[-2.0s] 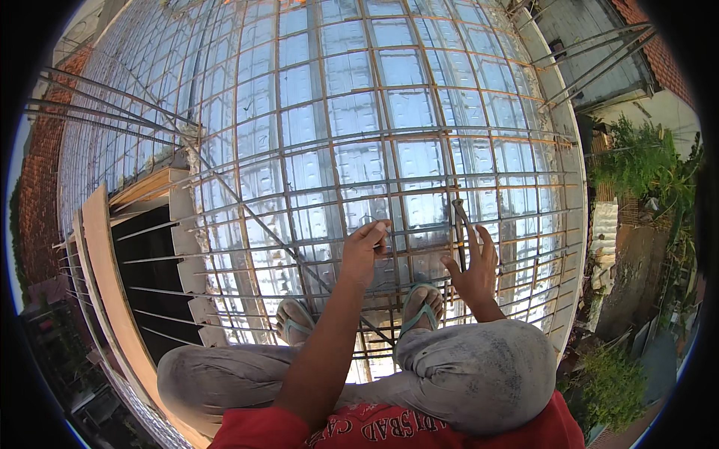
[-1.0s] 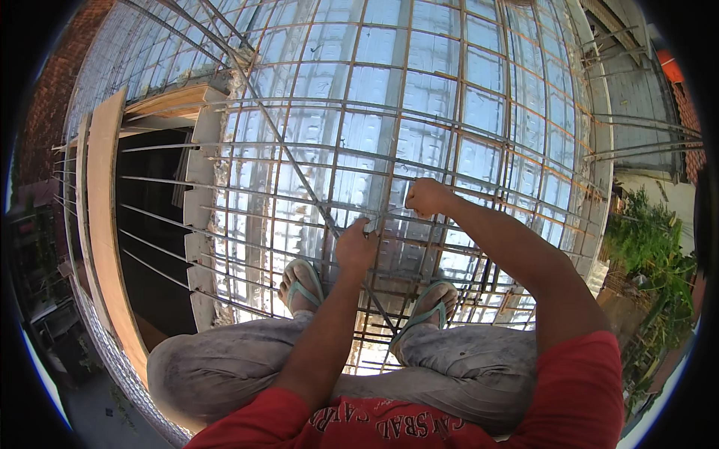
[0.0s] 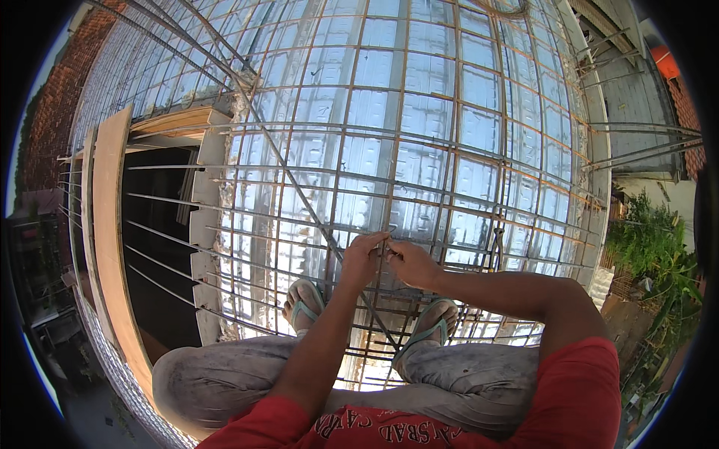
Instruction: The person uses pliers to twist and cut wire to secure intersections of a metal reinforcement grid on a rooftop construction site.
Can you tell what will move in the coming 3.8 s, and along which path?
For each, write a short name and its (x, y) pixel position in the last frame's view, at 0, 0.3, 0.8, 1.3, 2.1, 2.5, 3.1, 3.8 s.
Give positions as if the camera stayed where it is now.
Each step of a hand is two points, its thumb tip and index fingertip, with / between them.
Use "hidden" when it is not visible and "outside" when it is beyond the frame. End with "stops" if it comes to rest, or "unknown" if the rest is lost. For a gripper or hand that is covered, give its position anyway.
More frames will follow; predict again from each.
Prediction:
dark metal pliers: (495, 249) (495, 249) (495, 249) (495, 249) (456, 226) (411, 210) (401, 221) (423, 252)
left hand: (383, 245)/(384, 238) (386, 240)/(387, 235) (385, 231)/(382, 230) (396, 237)/(385, 236) (412, 263)/(403, 254) (414, 231)/(429, 222) (401, 234)/(420, 221) (413, 219)/(428, 220)
right hand: (387, 255)/(389, 253) (396, 235)/(393, 226) (395, 244)/(394, 235) (485, 282)/(510, 252) (477, 252)/(467, 230) (442, 234)/(408, 205) (428, 237)/(408, 212) (424, 265)/(445, 267)

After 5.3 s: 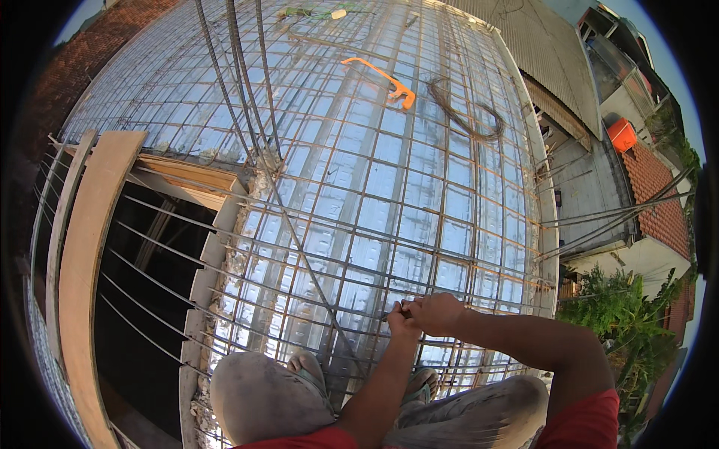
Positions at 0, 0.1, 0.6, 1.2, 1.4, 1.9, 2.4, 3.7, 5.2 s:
dark metal pliers: (409, 309) (417, 310) (413, 310) (467, 321) (473, 328) (466, 340) (466, 340) (466, 340) hidden
left hand: (394, 301)/(404, 304) (407, 302)/(419, 306) (402, 308)/(416, 307) (473, 348)/(466, 332) (479, 319)/(473, 307) (327, 388)/(358, 369) outside unknown
right hand: (413, 323)/(421, 306) (419, 307)/(433, 313) (432, 315)/(436, 309) (446, 351)/(451, 335) (462, 351)/(481, 333) (520, 392)/(512, 357) (507, 445)/(493, 444) outside (616, 150)/(611, 161)

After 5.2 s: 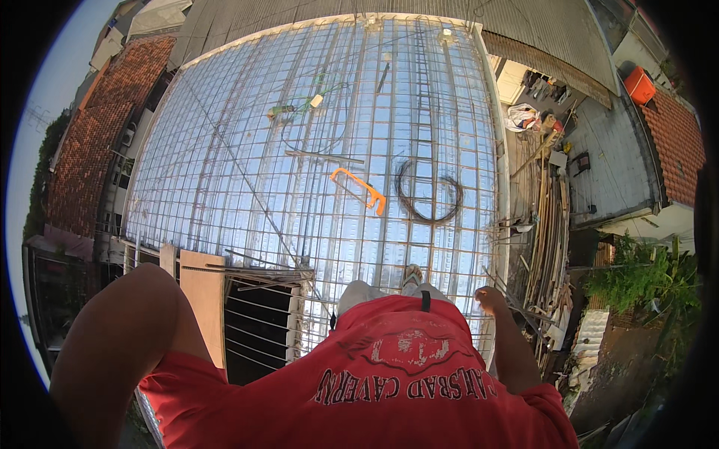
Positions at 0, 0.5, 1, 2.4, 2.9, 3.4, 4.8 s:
coil of dark tie wire: (428, 194) (428, 194) (428, 194) (423, 195) (427, 132) (378, 139) (315, 83)
right hand: (474, 294)/(473, 296) (477, 283)/(477, 286) (464, 229)/(465, 231) (419, 221)/(420, 218) (439, 145)/(447, 152) (383, 153)/(391, 151) (358, 80)/(377, 86)

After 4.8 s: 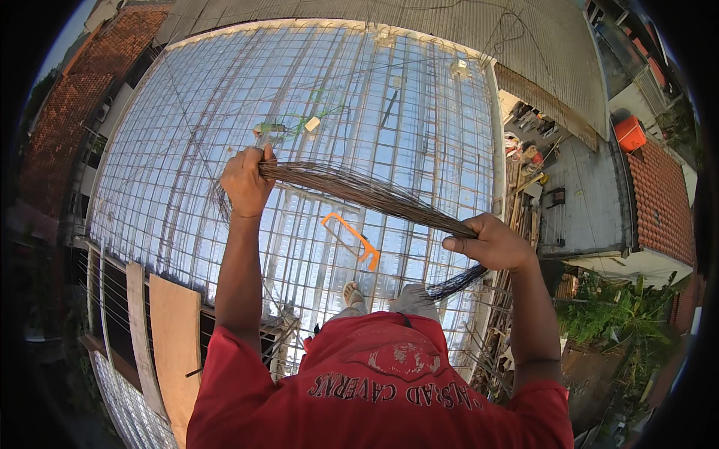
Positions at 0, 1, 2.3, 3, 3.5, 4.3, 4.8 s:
coil of dark tie wire: (376, 200) (470, 273) (436, 253) (427, 174) (445, 209) (393, 207) (357, 205)
long metal pipe with notched tip: (321, 199) (321, 199) (322, 179) (460, 134) (449, 201) (372, 213) (354, 215)
left hand: (274, 145)/(264, 159) (345, 228)/(344, 232) (325, 202)/(322, 209) (426, 158)/(415, 160) (384, 123)/(377, 127) (382, 112)/(378, 110) (392, 111)/(390, 113)
right hand: (448, 239)/(465, 245) (475, 293)/(476, 302) (432, 271)/(430, 281) (450, 144)/(442, 152) (439, 202)/(442, 209) (365, 191)/(368, 209) (358, 186)/(355, 202)

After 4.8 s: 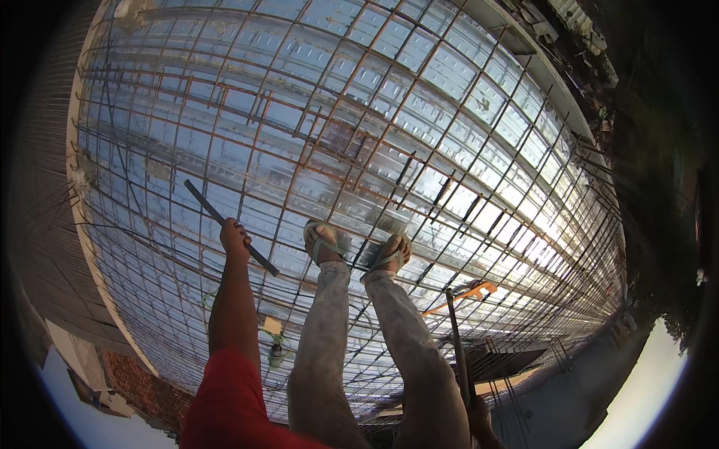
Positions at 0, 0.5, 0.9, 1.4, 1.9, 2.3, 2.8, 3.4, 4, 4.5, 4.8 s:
coil of dark tie wire: (467, 387) (534, 385) (587, 403) (549, 410) (500, 409) (530, 388) (564, 377) (564, 386) (593, 360) (616, 356) (621, 340)
long metal pipe with notched tip: (460, 359) (547, 437) (595, 443) hidden hidden (616, 242) (627, 280) (631, 305) (627, 293) (632, 295) (635, 282)
short gray metal pipe: (231, 228) (502, 399) (594, 409) hidden hidden (624, 226) (632, 267) (631, 295) (628, 289) (632, 289) (636, 276)
left hand: (238, 219)/(242, 224) (513, 384)/(502, 376) (606, 388)/(591, 381) unknown
right hand: (458, 408)/(472, 404) (500, 431)/(511, 414) (555, 436)/(549, 433) (540, 431)/(525, 431) (499, 422)/(489, 423) (532, 393)/(524, 393) (558, 390)/(554, 391) (559, 398)/(555, 401) (588, 373)/(583, 374) (612, 366)/(610, 367) (618, 352)/(615, 354)

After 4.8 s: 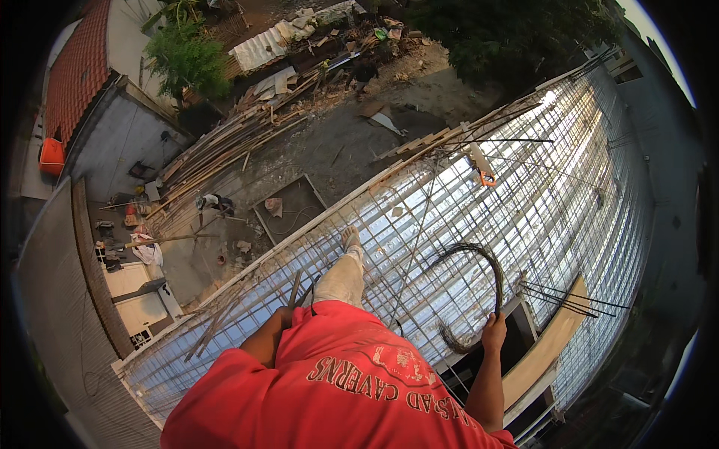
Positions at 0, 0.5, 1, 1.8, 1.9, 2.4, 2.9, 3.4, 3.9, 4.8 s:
coil of dark tie wire: (477, 292) (492, 269) (504, 243) (496, 170) (493, 167) (443, 113) (418, 108) (387, 106) (371, 136) (359, 137)
long metal pipe with notched tip: (306, 294) (315, 242) (360, 267) (385, 256) (385, 259) (376, 257) (394, 237) (349, 201) (357, 218) (344, 198)
short gray metal pipe: (293, 294) (311, 236) (350, 267) (378, 260) (377, 261) (369, 259) (387, 238) (333, 197) (336, 218) (334, 198)
left hand: (302, 312)/(296, 317) (322, 248)/(316, 256) (367, 293)/(362, 293) (399, 275)/(393, 281) (398, 274)/(393, 281) (388, 264)/(382, 272) (406, 238)/(403, 242) (336, 187)/(326, 188) (327, 211)/(326, 210) (327, 190)/(324, 190)
right hand: (492, 315)/(493, 318) (511, 281)/(514, 283) (518, 250)/(520, 254) (516, 185)/(517, 183) (514, 180)/(514, 178) (456, 106)/(454, 109) (408, 93)/(410, 96) (380, 96)/(383, 98) (368, 130)/(370, 132) (367, 123)/(375, 124)

